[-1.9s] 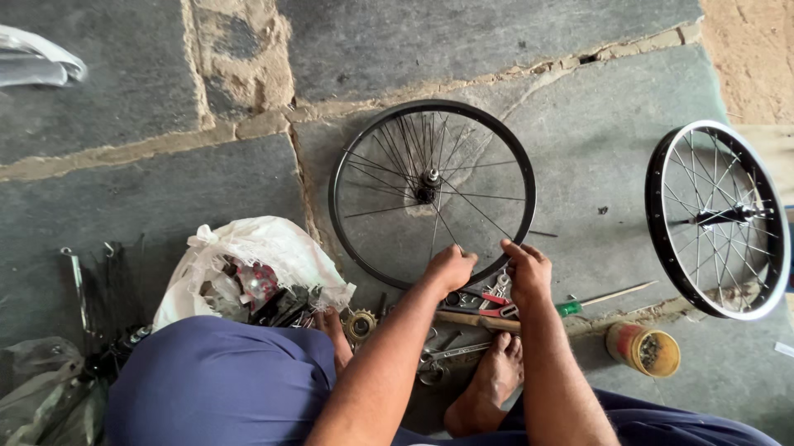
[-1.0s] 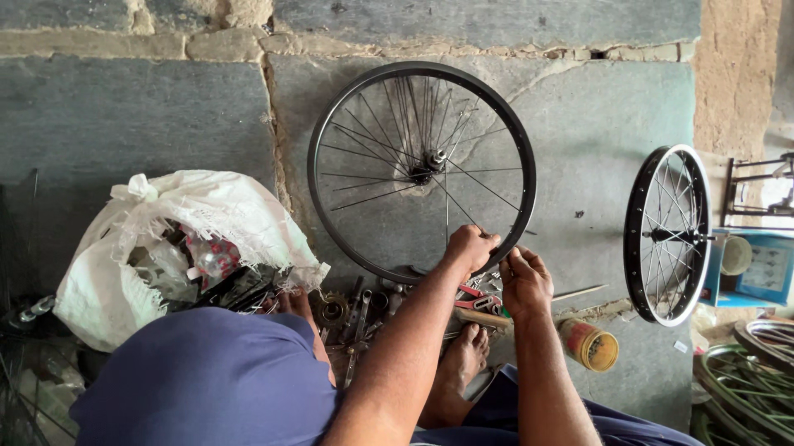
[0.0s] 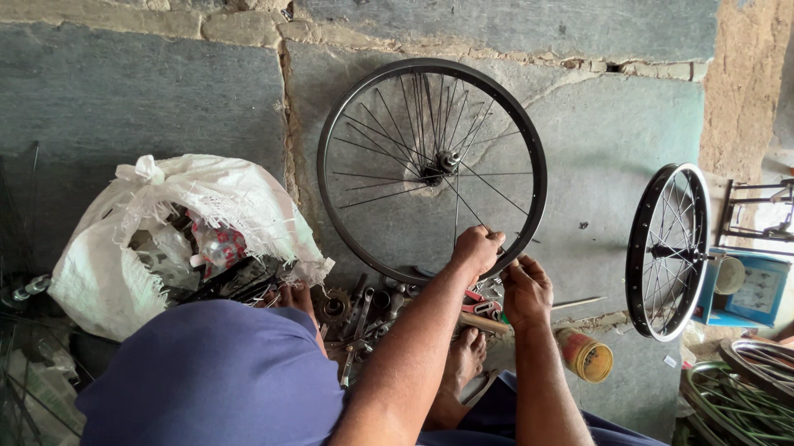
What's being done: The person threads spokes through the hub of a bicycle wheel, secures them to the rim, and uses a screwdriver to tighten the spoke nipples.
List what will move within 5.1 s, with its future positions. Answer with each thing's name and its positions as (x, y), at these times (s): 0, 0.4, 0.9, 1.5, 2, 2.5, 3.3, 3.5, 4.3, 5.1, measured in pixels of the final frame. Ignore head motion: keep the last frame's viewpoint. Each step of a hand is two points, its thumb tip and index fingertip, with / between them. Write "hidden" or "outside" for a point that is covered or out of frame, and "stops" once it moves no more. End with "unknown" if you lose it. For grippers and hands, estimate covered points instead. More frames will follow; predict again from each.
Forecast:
left hand: (504, 234)/(498, 241) (503, 235)/(494, 240) (507, 237)/(502, 240) (511, 237)/(504, 241) (510, 238)/(503, 241) (511, 237)/(503, 240) (509, 231)/(499, 236) (508, 226)/(497, 234) (513, 239)/(497, 242) (519, 227)/(510, 216)
right hand: (514, 260)/(514, 253) (513, 259)/(513, 252) (517, 258)/(515, 252) (519, 261)/(514, 254) (524, 250)/(510, 267) (525, 249)/(513, 257) (530, 249)/(511, 259) (516, 256)/(510, 243) (523, 270)/(519, 259) (529, 256)/(528, 254)

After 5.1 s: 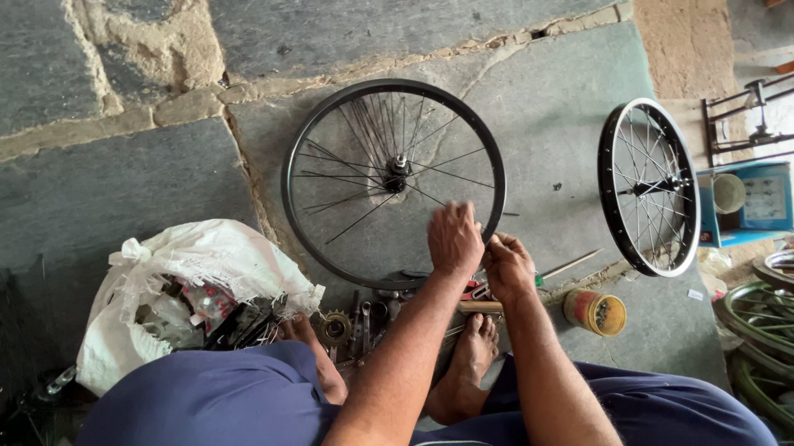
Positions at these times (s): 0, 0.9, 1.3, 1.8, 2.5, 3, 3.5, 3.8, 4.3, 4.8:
left hand: (471, 213)/(460, 205) (470, 234)/(461, 230) (469, 235)/(459, 231) (469, 235)/(459, 231) (467, 234)/(458, 231) (470, 237)/(451, 227) (470, 236)/(454, 226) stops
right hand: (496, 238)/(496, 235) (491, 250)/(492, 243) (490, 253)/(499, 249) (488, 258)/(497, 254) (480, 256)/(490, 251) (474, 255)/(476, 246) (475, 252)/(478, 243) (475, 254)/(478, 242) (479, 255)/(481, 242) (490, 250)/(484, 240)

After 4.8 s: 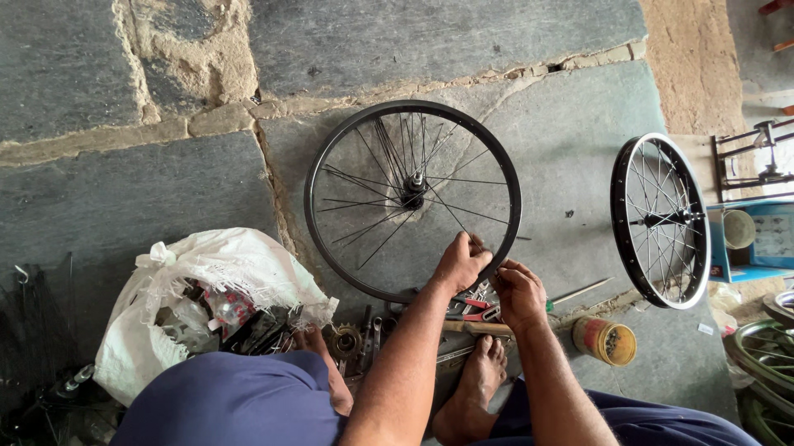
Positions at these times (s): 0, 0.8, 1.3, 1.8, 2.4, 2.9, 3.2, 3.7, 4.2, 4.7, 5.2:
left hand: (490, 253)/(477, 245) (471, 230)/(452, 234) (393, 228)/(385, 217) (466, 234)/(446, 234) (438, 210)/(433, 211) (421, 208)/(419, 211) (419, 217)/(410, 220) (454, 218)/(433, 219) (395, 187)/(384, 174) (460, 235)/(463, 246) (468, 235)/(471, 236)
right hand: (506, 270)/(499, 260) (504, 268)/(500, 259) (502, 263)/(496, 257) (494, 255)/(493, 255) (479, 268)/(480, 275) (474, 259)/(479, 267) (475, 258)/(478, 266) (470, 258)/(481, 266) (470, 261)/(480, 266) (478, 258)/(483, 263) (476, 263)/(489, 263)

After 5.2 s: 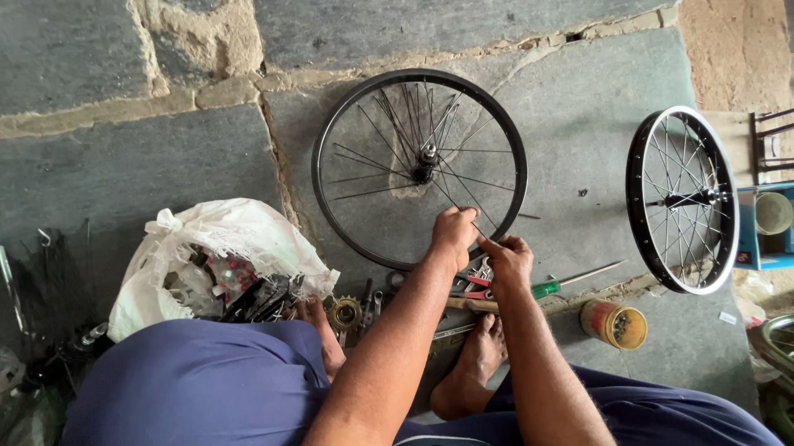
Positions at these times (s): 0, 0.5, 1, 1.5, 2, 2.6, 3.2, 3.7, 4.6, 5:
left hand: (475, 210)/(479, 213) (485, 231)/(485, 240) (490, 221)/(488, 227) (490, 219)/(486, 229) (493, 219)/(496, 227) (493, 218)/(494, 228) (492, 220)/(491, 227) (494, 219)/(493, 227) (495, 213)/(498, 224) (495, 212)/(498, 222)
right hand: (482, 240)/(496, 240) (523, 222)/(526, 218) (539, 242)/(534, 232) (531, 236)/(525, 235) (522, 240)/(519, 233) (521, 241)/(520, 234) (521, 241)/(518, 232) (519, 240)/(518, 230) (515, 237)/(514, 232) (517, 236)/(512, 236)

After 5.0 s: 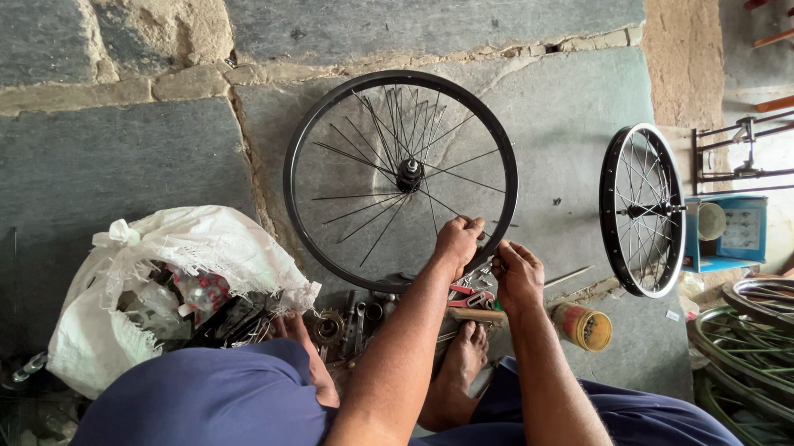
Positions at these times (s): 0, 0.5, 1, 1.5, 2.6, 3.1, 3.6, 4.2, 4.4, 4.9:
left hand: (482, 219)/(484, 228) (483, 221)/(483, 230) (483, 221)/(483, 230) (481, 221)/(481, 230) (496, 234)/(491, 239) (490, 226)/(480, 231) (493, 221)/(479, 226) (478, 231)/(476, 230) (477, 231)/(467, 225) (480, 232)/(466, 227)
right hand: (504, 243)/(499, 242) (511, 236)/(499, 247) (506, 236)/(495, 249) (513, 240)/(502, 249) (503, 249)/(494, 242) (511, 261)/(504, 255) (493, 256)/(488, 248) (519, 249)/(516, 241) (515, 248)/(514, 251) (493, 253)/(495, 246)

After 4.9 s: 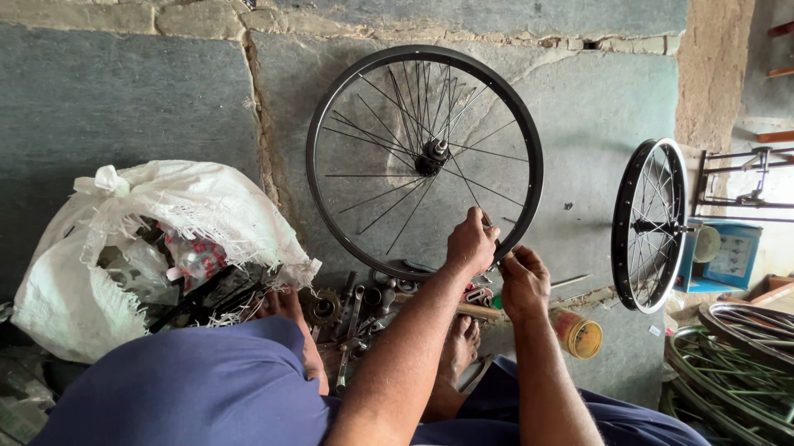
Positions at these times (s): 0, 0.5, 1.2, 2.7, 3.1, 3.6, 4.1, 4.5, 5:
left hand: (497, 229)/(482, 222) (497, 229)/(484, 223) (502, 237)/(485, 219) (508, 239)/(501, 233) (506, 240)/(494, 230) (501, 234)/(493, 230) (504, 229)/(496, 226) (501, 229)/(493, 232) (498, 228)/(492, 222)
right hand: (507, 252)/(509, 245) (504, 255)/(506, 246) (502, 251)/(506, 245) (507, 247)/(508, 240) (502, 244)/(503, 236) (504, 245)/(504, 238) (504, 247)/(506, 239) (529, 250)/(512, 242) (497, 254)/(493, 246)

